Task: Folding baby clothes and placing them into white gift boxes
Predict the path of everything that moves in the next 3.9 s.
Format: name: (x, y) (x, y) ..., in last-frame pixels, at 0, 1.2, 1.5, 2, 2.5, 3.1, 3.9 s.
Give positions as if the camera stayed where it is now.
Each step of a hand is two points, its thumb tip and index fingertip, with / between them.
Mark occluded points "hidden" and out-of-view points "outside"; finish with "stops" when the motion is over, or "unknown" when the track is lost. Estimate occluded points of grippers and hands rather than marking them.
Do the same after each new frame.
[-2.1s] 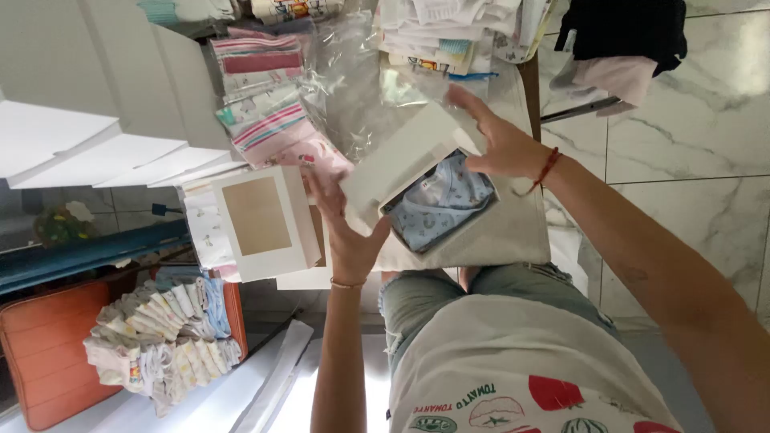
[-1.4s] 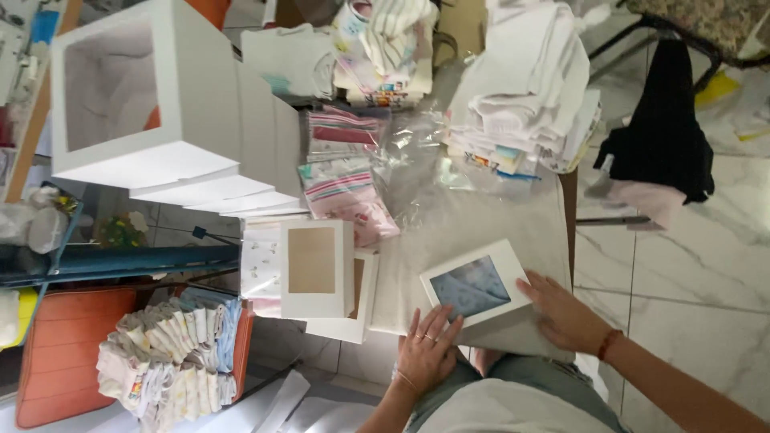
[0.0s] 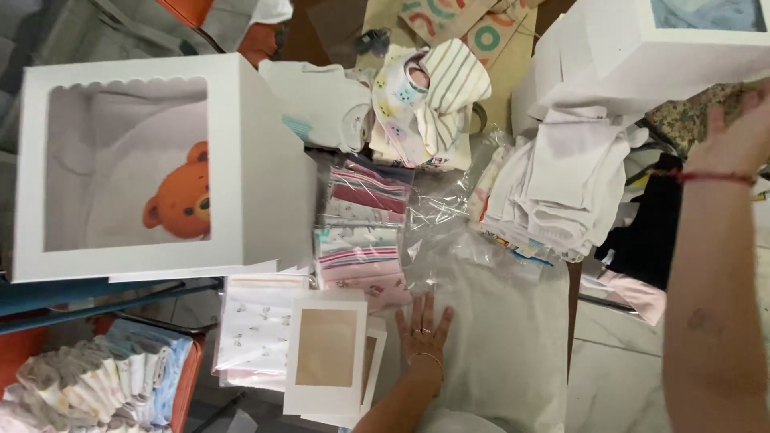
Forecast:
bundle of folded white baby clothes: (571, 162) (588, 164) (575, 164) (571, 165) (575, 163) (598, 171) (575, 199)
left hand: (424, 393)/(449, 310) (430, 398)/(451, 309) (427, 369)/(453, 305) (431, 367)/(452, 305) (425, 379)/(450, 311) (542, 189)/(561, 195) (544, 224)/(532, 203)
right hand: outside (571, 218)/(591, 192) (519, 222)/(542, 180) (521, 216)/(541, 179) (563, 205)/(587, 178) (596, 213)/(613, 194) (604, 129)/(656, 100)

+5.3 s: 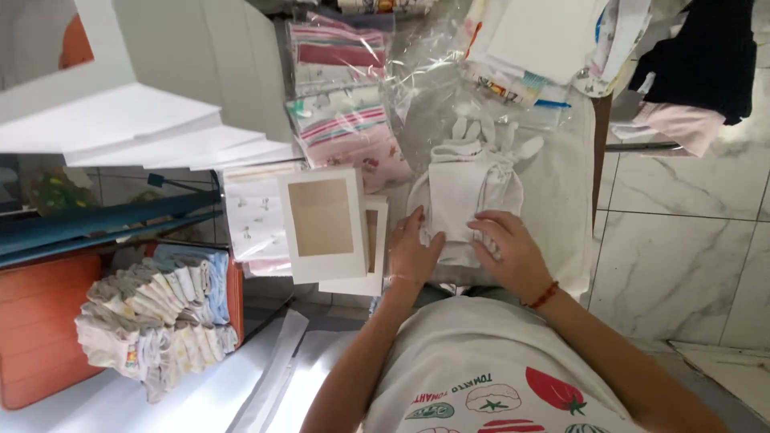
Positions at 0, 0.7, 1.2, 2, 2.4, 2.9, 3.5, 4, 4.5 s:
bundle of folded white baby clothes: (463, 198) (531, 195) (586, 211) (546, 212) (548, 205) (540, 211) (587, 195) (564, 202) (589, 216)
white knotted baby hat with blue lettering: hidden (466, 215) (474, 213) (493, 224) (499, 203) (487, 205) (463, 221) (445, 219) (445, 219)
left hand: (440, 234)/(421, 209) (532, 317)/(549, 273) (442, 229)/(433, 213) (440, 228)/(423, 201) (536, 238)/(502, 212) (493, 222)/(481, 217) (436, 216)/(436, 193) (546, 217)/(521, 205) (507, 221)/(504, 199)
right hand: (470, 240)/(466, 223) (526, 210)/(546, 192) (594, 220)/(597, 223) (547, 230)/(563, 225) (544, 229)/(562, 224) (538, 233)/(565, 232) (589, 228)/(609, 212) (552, 224)/(567, 216) (614, 217)/(607, 224)

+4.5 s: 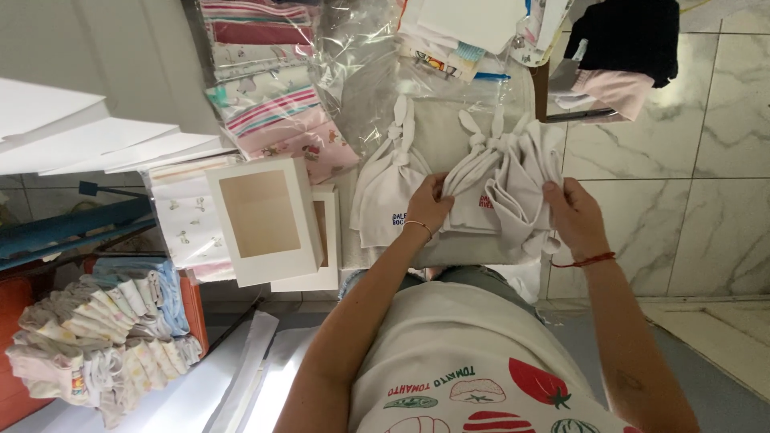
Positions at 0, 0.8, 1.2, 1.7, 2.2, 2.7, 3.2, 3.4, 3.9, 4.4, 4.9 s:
bundle of folded white baby clothes: (529, 186) (512, 193) (520, 174) (533, 172) (557, 188) (555, 185) (554, 183) (557, 184) (609, 187) (583, 187) (579, 184)
white knotted baby hat with red lettering: (476, 192) (463, 182) (478, 186) (478, 186) (495, 194) (498, 180) (491, 185) (499, 183) (524, 201) (397, 204) (405, 203)
left hand: (452, 199)/(449, 177) (461, 201)/(445, 177) (512, 217)/(498, 191) (506, 242)/(532, 216) (464, 201)/(454, 185) (478, 226)/(482, 208) (465, 204)/(448, 180) (499, 195)/(471, 197) (518, 230)/(520, 204) (372, 231)/(348, 189) (382, 203)/(362, 184)
right hand: (552, 185)/(547, 193) (539, 185)/(533, 195) (507, 192)/(532, 185) (517, 203)/(535, 195) (555, 211)/(562, 197) (553, 208)/(562, 190) (556, 206)/(567, 186) (553, 205)/(565, 186) (591, 215)/(642, 218) (576, 211)/(588, 197) (572, 212)/(584, 203)

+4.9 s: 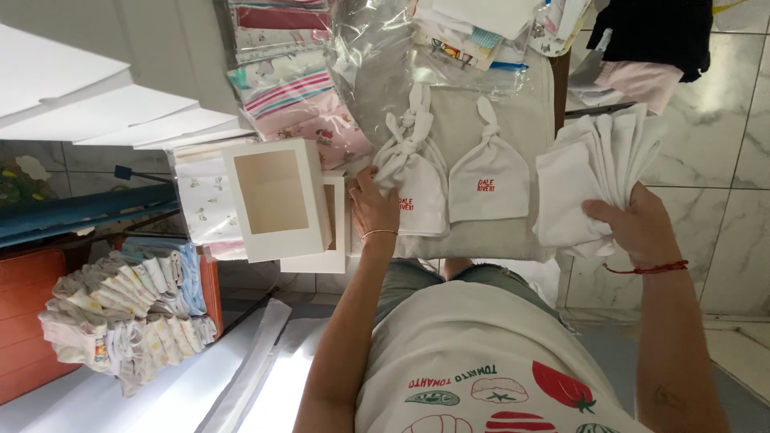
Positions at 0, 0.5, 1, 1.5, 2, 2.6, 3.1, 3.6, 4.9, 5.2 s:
bundle of folded white baby clothes: (596, 178) (571, 175) (568, 175) (575, 176) (602, 185) (581, 177) (570, 175) (604, 175) (632, 180) (626, 176)
white knotted baby hat with red lettering: (415, 192) (445, 203) (413, 193) (486, 232) (477, 190) stops
left hand: (393, 192)/(374, 171) (436, 239)/(444, 218) (388, 205)/(386, 193) (453, 241)/(447, 231) (392, 186)/(376, 163) (404, 187)/(407, 174) (399, 191)/(403, 169) (399, 192)/(387, 183) (450, 211)/(492, 184) (471, 199)/(456, 202)
right hand: (585, 206)/(600, 198) (568, 204)/(580, 194) (567, 204)/(581, 198) (573, 206)/(588, 197) (595, 211)/(612, 207) (578, 207)/(590, 195) (574, 207)/(587, 189) (598, 203)/(612, 188) (633, 214)/(648, 185) (629, 211)/(644, 180)

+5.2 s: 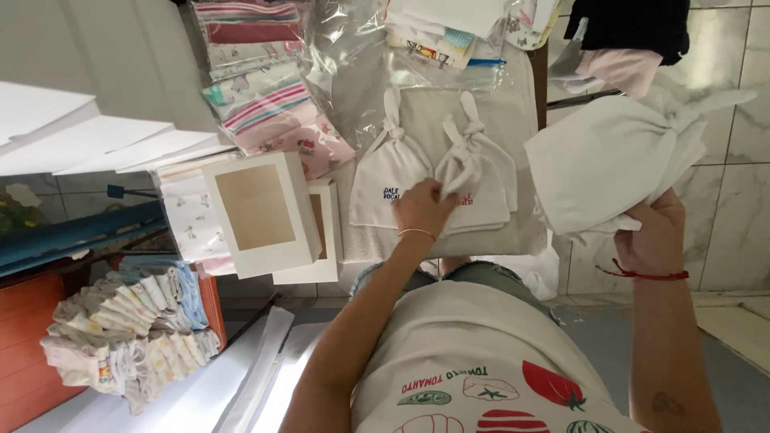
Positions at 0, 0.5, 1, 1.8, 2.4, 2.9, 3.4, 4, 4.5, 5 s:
empty white window gift box: (261, 215) (261, 215) (261, 215) (261, 215) (261, 215) (348, 214) (393, 217) (406, 233) (392, 246) (382, 271)
bundle of folded white baby clothes: (608, 166) (607, 178) (535, 181) (637, 121) (508, 106) stops
white knotted baby hat with blue lettering: (392, 180) (430, 183) (466, 185) (458, 165) stops
white knotted baby hat with red lettering: (469, 186) (391, 170) (346, 171) stops
left hand: (458, 197)/(443, 201) (356, 195)/(348, 153) (457, 184)/(431, 150) (438, 205)/(456, 181) (329, 220)/(292, 196) (362, 289)/(268, 213) (403, 304)/(285, 210) (397, 280)/(276, 225) (366, 272)/(265, 234) (352, 311)/(225, 326)
right hand: (616, 199)/(629, 167) (613, 206)/(614, 174) (542, 201)/(554, 179) (614, 164)/(631, 164) (509, 154)/(490, 121) (390, 204)/(370, 191) (430, 220)/(405, 184) (460, 263)/(436, 211) (439, 293)/(425, 233) (452, 326)/(466, 250)

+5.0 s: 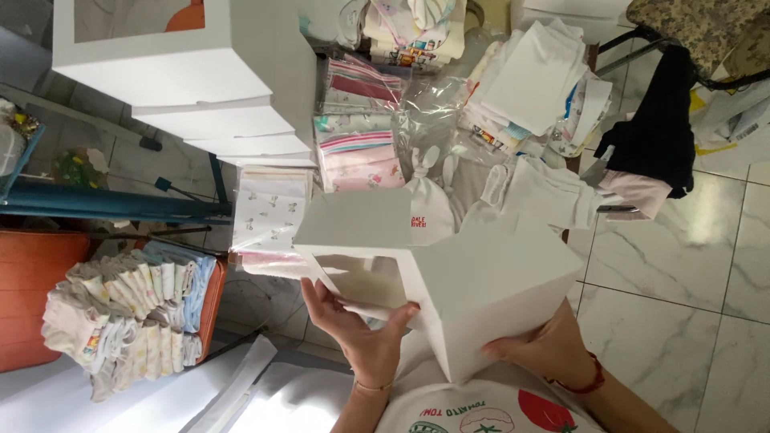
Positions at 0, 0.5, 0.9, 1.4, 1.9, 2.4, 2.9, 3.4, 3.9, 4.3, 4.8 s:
empty white window gift box: (439, 283) (378, 318) (347, 205) (335, 221) (329, 199) stops
small stack of folded white baby pants: (532, 78) (532, 78) (532, 78) (532, 78) (536, 61) (483, 181) (488, 238) (506, 238) (496, 241) (513, 241) (597, 306)
left hand: (413, 305)/(305, 288) (378, 305)/(294, 280) (287, 283)/(287, 264) (338, 276)/(302, 259) (351, 250)/(339, 232) (492, 198)/(491, 190) (493, 250)/(491, 239) (498, 246)/(482, 216) (470, 231)/(475, 232) (501, 252)/(499, 235) (470, 230)/(471, 222)
right hand: (487, 350)/(509, 287) (473, 368)/(453, 307) (378, 289)/(351, 289) (366, 288)/(354, 279) (534, 112)/(532, 100) (514, 267)/(514, 243) (530, 250)/(532, 250) (535, 263)/(531, 284) (504, 243)/(519, 243) (489, 273)/(513, 207) (597, 316)/(590, 310)

